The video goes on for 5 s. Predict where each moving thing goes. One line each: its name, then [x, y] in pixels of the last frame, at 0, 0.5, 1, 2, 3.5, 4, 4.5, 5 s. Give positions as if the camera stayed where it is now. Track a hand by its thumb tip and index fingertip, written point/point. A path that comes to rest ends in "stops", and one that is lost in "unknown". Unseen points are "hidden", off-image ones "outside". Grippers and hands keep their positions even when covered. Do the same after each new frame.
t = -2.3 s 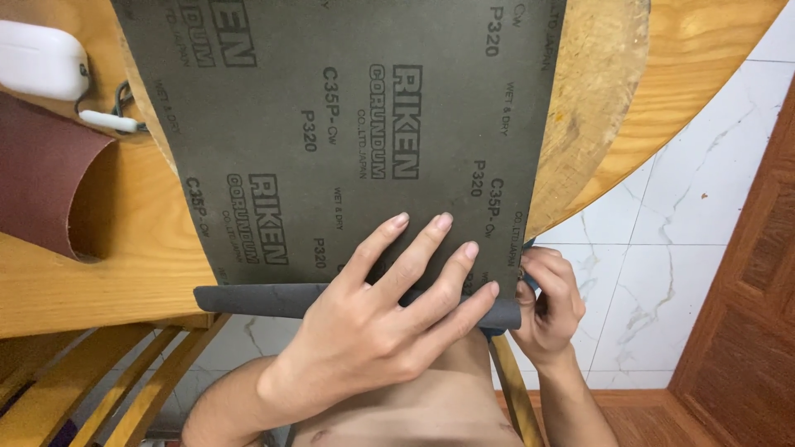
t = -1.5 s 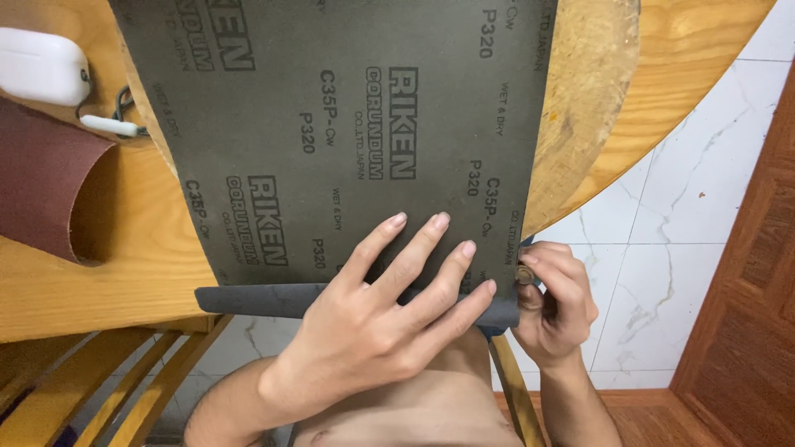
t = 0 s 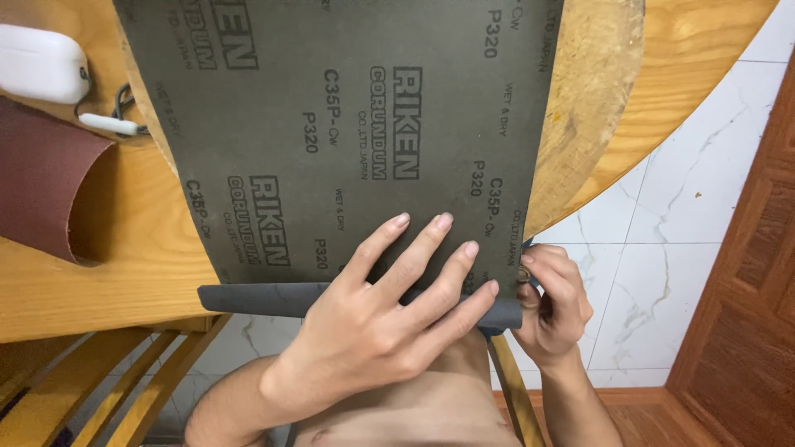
dark grey sandpaper sheet: [355, 137] [354, 136] [355, 136] [354, 135] [387, 127] [384, 127] [370, 128] [369, 125]
small wooden-handled carving knife: [523, 276] [523, 276] [522, 273] [522, 270] [489, 341] [498, 339] [515, 326] [493, 320]
left hand: [466, 299]/[490, 284] [462, 299]/[490, 284] [462, 296]/[490, 282] [461, 292]/[484, 276] [498, 287]/[510, 273] [508, 279]/[502, 263] [485, 276]/[477, 288] [480, 271]/[476, 280]
right hand: [527, 287]/[528, 263] [526, 289]/[529, 264] [526, 286]/[526, 263] [528, 282]/[526, 260] [490, 352]/[499, 339] [495, 359]/[540, 347] [495, 352]/[515, 345] [477, 351]/[493, 334]

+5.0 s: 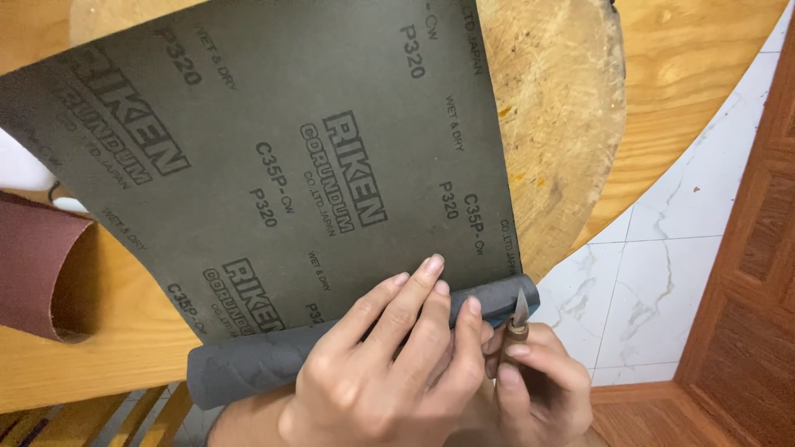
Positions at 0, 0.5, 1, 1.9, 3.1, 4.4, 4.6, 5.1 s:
dark grey sandpaper sheet: [306, 187] [306, 189] [308, 187] [318, 183] [329, 181] [333, 183] stops
small wooden-handled carving knife: [515, 335] [519, 334] [528, 339] [540, 316] stops
left hand: [471, 310]/[469, 321] [491, 309]/[514, 315] [487, 313]/[503, 300] [486, 311]/[514, 294] [502, 306]/[520, 288] [495, 301]/[521, 289] [500, 310]/[521, 291] [499, 313]/[522, 291]
right hand: [505, 374]/[518, 351] [509, 359]/[519, 347] [520, 362]/[555, 344] [533, 324]/[554, 312] [526, 320]/[544, 313] [532, 318]/[548, 314] stops

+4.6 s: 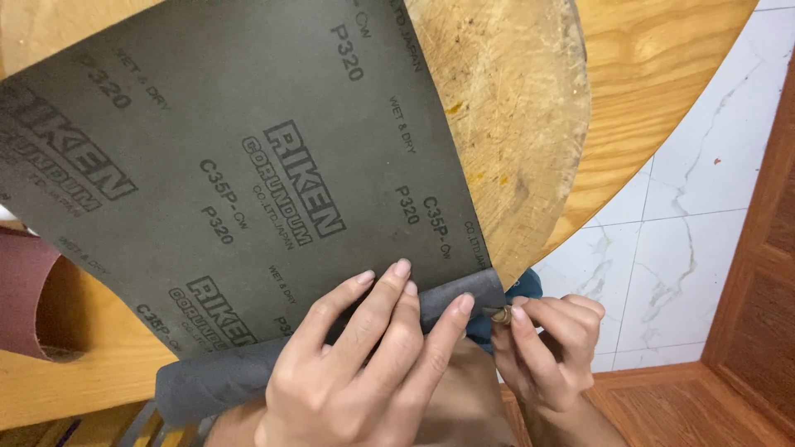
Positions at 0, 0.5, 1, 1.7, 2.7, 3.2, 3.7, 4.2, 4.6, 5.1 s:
small wooden-handled carving knife: [502, 317] [506, 318] [508, 317] [504, 315] [509, 316] [507, 314] [504, 312] [504, 311] [538, 331] [504, 317]
right hand: [501, 318]/[516, 313] [506, 319]/[517, 313] [510, 317]/[522, 315] [505, 318]/[516, 312] [509, 315]/[522, 315] [509, 316]/[521, 312] [505, 316]/[516, 312] [504, 313]/[517, 312] [541, 345]/[547, 320] [524, 336]/[528, 314]

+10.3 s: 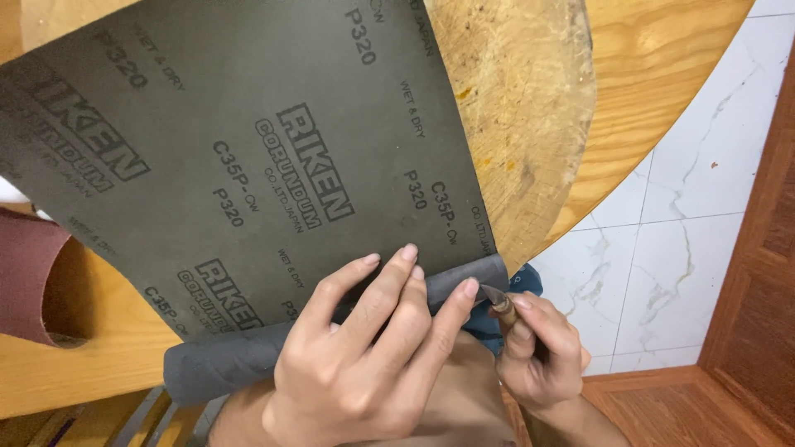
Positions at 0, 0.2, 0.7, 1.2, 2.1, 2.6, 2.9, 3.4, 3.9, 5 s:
small wooden-handled carving knife: [503, 310] [510, 316] [511, 315] [505, 309] [513, 298] stops
right hand: [519, 327]/[526, 306] [526, 333]/[532, 311] [527, 332]/[534, 311] [522, 326]/[527, 303] [528, 317]/[537, 293] [528, 318]/[538, 297] [525, 311]/[532, 298] [529, 313]/[535, 299] [527, 309]/[534, 293] [528, 312]/[538, 298]

